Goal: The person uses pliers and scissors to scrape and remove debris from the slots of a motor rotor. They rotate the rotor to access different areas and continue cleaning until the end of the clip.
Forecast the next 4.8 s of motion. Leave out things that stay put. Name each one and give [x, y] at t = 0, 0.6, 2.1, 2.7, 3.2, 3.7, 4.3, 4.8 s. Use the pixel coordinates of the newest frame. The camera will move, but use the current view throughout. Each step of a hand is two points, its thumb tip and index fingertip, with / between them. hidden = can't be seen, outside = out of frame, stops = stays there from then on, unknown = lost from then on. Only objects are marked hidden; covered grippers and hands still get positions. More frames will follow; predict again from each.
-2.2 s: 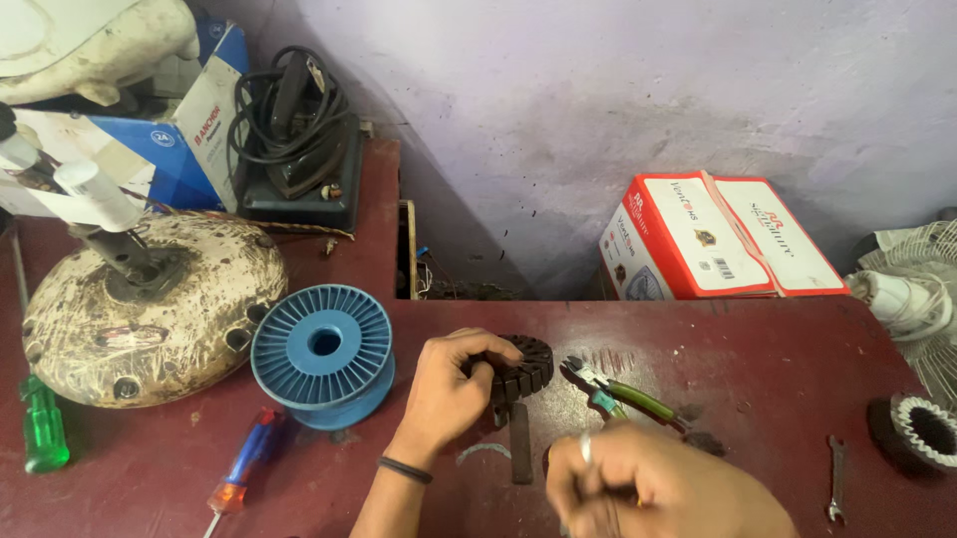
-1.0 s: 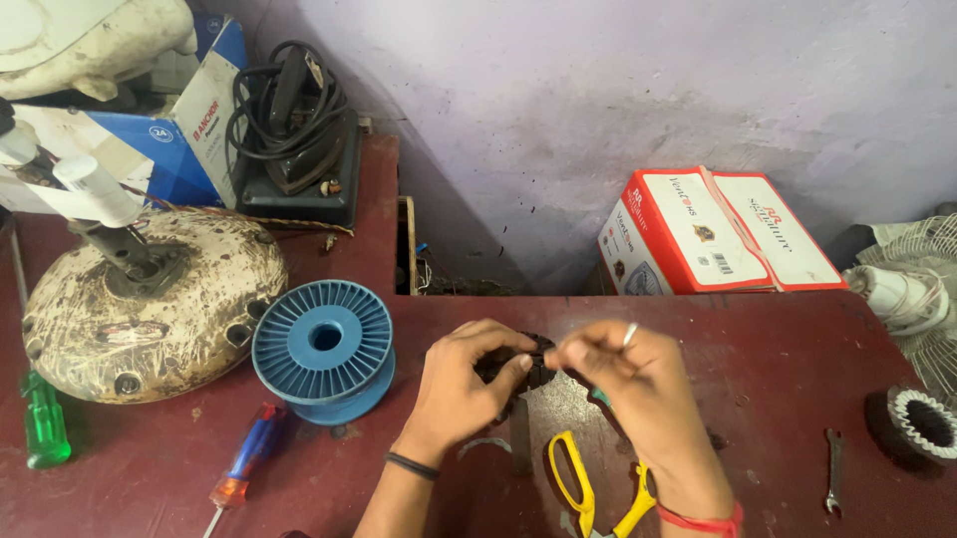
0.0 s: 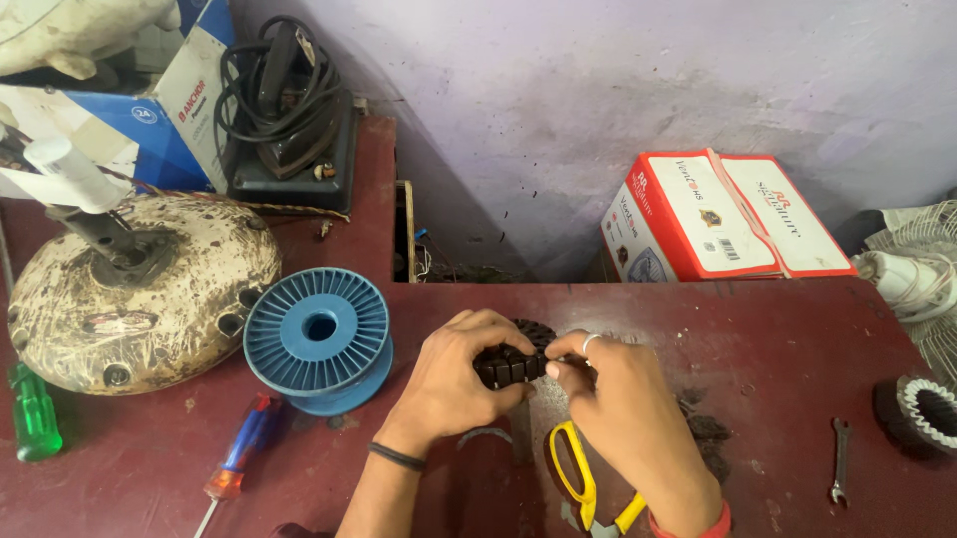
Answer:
left hand: [519, 392]/[523, 355] [507, 392]/[520, 350] [518, 394]/[541, 364] [506, 373]/[527, 343] [506, 368]/[524, 347] [496, 355]/[512, 334] [507, 364]/[522, 353] [502, 359]/[521, 341]
right hand: [560, 369]/[557, 350] [549, 415]/[558, 399] [567, 327]/[582, 309] [547, 461]/[586, 475] [538, 481]/[550, 476] [524, 449]/[523, 452] [598, 351]/[597, 334] [618, 376]/[611, 388]

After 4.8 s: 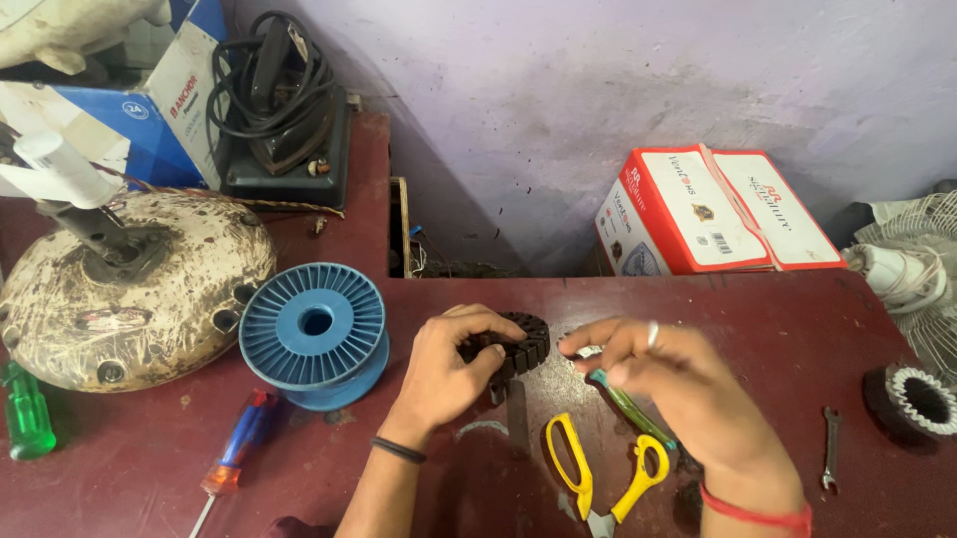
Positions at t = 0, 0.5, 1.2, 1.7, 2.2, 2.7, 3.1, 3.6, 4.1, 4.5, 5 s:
dark slotted motor rotor: [505, 344] [507, 347] [506, 346] [521, 343] [526, 337] [526, 337] [526, 337] [526, 337] [526, 337] [526, 337] [515, 349]
left hand: [496, 354]/[515, 335] [498, 356]/[514, 336] [492, 364]/[519, 339] [528, 348]/[526, 297] [433, 311]/[453, 339] [429, 302]/[475, 322] [505, 313]/[543, 295] [408, 283]/[436, 340] [442, 303]/[461, 263] [498, 319]/[517, 274] [525, 387]/[532, 345]
right hand: [611, 368]/[604, 380] [551, 395]/[561, 393] [642, 319]/[628, 303] [583, 311]/[584, 298] [460, 406]/[440, 372] [468, 381]/[457, 361] [509, 351]/[500, 343] [496, 372]/[503, 345] [500, 387]/[465, 338] [559, 355]/[554, 338] [725, 418]/[723, 391]

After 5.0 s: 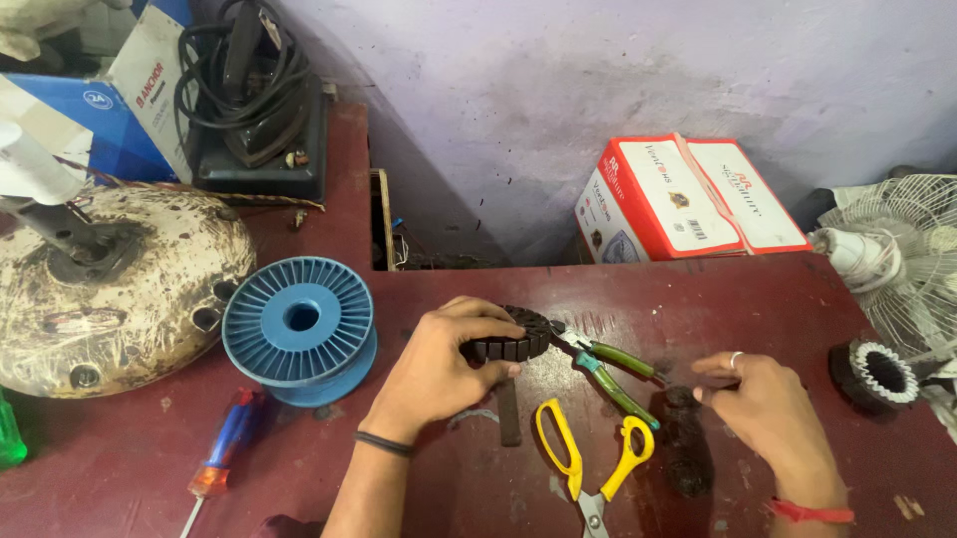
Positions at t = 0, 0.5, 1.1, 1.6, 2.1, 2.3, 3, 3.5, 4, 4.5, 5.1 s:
dark slotted motor rotor: [504, 336] [478, 291] [472, 287] [487, 304] [485, 300] [481, 293] [486, 300] [478, 290] [475, 288] [478, 291] [498, 337]
yellow-handled scissors: [592, 474] [592, 474] [592, 474] [592, 474] [592, 474] [592, 474] [592, 474] [592, 474] [539, 456] [525, 444] [626, 289]
flat dark brown strip: [508, 411] [508, 411] [508, 411] [508, 411] [508, 411] [508, 411] [508, 411] [508, 411] [474, 407] [442, 418] hidden
left hand: [515, 374]/[520, 332] [480, 304]/[470, 281] [459, 293]/[459, 276] [494, 327]/[482, 276] [493, 318]/[480, 275] [483, 310]/[472, 282] [494, 319]/[483, 288] [478, 304]/[465, 280] [477, 307]/[461, 268] [478, 304]/[462, 270] [479, 302]/[472, 274]
right hand: [706, 396]/[704, 370] [642, 340]/[653, 310] [503, 333]/[509, 304] [506, 328]/[512, 315] [504, 333]/[516, 331] [503, 331]/[508, 308] [513, 325]/[516, 318] [565, 423]/[581, 394] [553, 512]/[575, 463] [540, 492]/[536, 454] [639, 314]/[622, 297]

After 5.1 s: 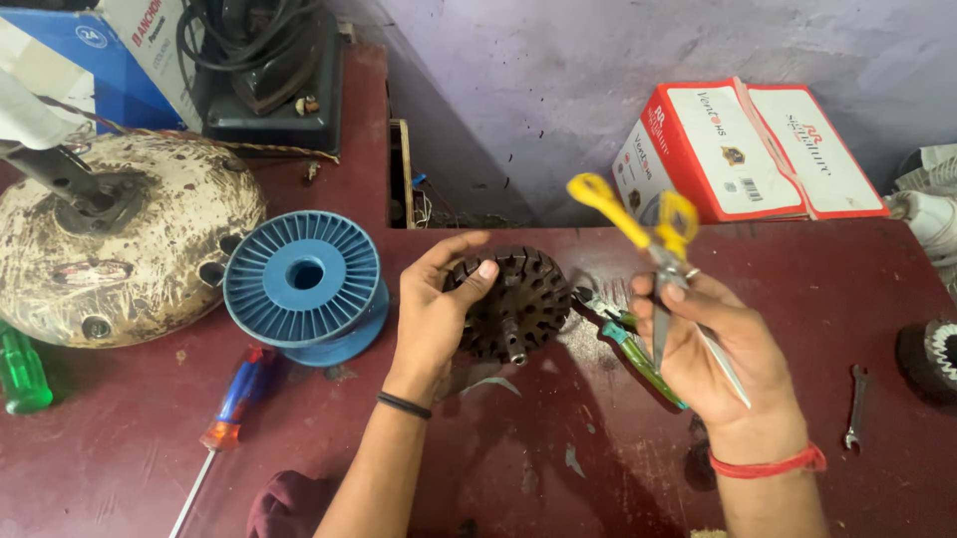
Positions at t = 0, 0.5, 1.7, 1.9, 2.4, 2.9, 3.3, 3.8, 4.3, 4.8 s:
dark slotted motor rotor: [513, 303] [518, 304] [523, 307] [528, 308] [532, 309] [530, 310] [527, 312] [529, 310] [536, 328] [536, 331]
yellow-handled scissors: [662, 257] [715, 198] [647, 214] [652, 220] [639, 237] [500, 476] [500, 485] stops
left hand: [496, 265]/[490, 234] [501, 271]/[508, 253] [530, 304]/[519, 271] [535, 310]/[523, 275] [543, 314]/[534, 280] [530, 310]/[530, 270] [534, 315]/[535, 272] [538, 317]/[539, 273] [543, 351]/[555, 310] [531, 355]/[549, 318]
right hand: [675, 286]/[656, 266] [668, 222]/[654, 222] [616, 239]/[609, 249] [622, 239]/[619, 254] [622, 249]/[616, 266] [568, 493]/[555, 474] [576, 341]/[578, 312] [563, 323]/[564, 308] [574, 295]/[579, 295] [591, 269]/[593, 276]

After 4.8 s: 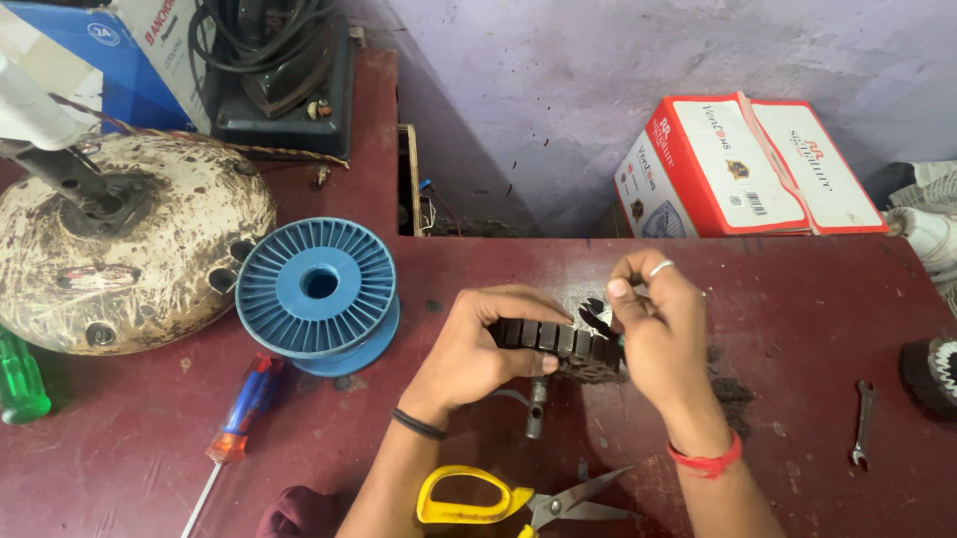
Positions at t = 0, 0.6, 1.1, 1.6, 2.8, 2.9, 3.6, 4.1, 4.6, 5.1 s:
dark slotted motor rotor: [553, 344] [553, 353] [537, 357] [538, 365] [529, 302] [529, 293] [535, 285] [535, 289] [538, 294] [542, 302]
left hand: [548, 368]/[566, 331] [537, 370]/[553, 327] [494, 363]/[527, 339] [501, 375]/[535, 357] [519, 320]/[510, 291] [520, 314]/[507, 282] [529, 302]/[524, 267] [530, 309]/[532, 276] [538, 319]/[538, 282] [542, 328]/[544, 289]
right hand: [607, 281]/[608, 288] [564, 318]/[566, 330] [559, 316]/[553, 331] [540, 328]/[541, 341] [607, 347]/[602, 341] [625, 357]/[621, 347] [686, 333]/[698, 313] [552, 323]/[566, 299] [573, 312]/[580, 309] [600, 301]/[606, 299]

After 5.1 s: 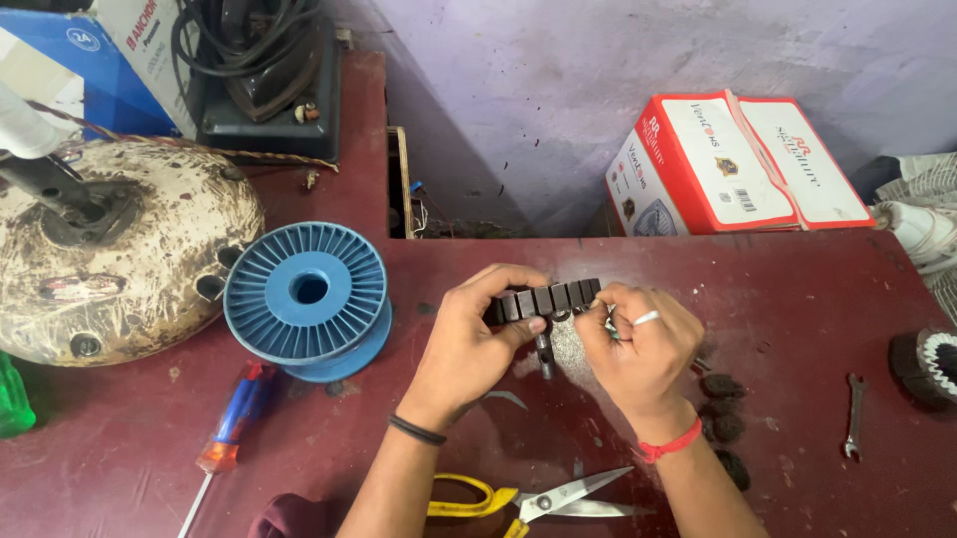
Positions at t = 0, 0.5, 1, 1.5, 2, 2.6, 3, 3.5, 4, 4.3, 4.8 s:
dark slotted motor rotor: [540, 302] [542, 325] [548, 346] [545, 347] [548, 350] [554, 347] [554, 348] [549, 347] [541, 343] [541, 324] [529, 297]
left hand: [541, 328]/[542, 289] [539, 352]/[559, 316] [518, 389]/[550, 351] [542, 397]/[538, 329] [536, 377]/[536, 338] [532, 375]/[535, 340] [559, 394]/[536, 345] [552, 398]/[545, 337] [545, 395]/[536, 336] [555, 358]/[550, 301] [533, 320]/[524, 281]
right hand: [598, 300]/[604, 298] [598, 302]/[598, 302] [623, 286]/[621, 287] [568, 330]/[564, 335] [565, 319]/[568, 330] [585, 309]/[576, 313] [583, 343]/[582, 341] [575, 335]/[570, 338] [589, 355]/[590, 355] [594, 353]/[587, 350] [560, 342]/[583, 313]

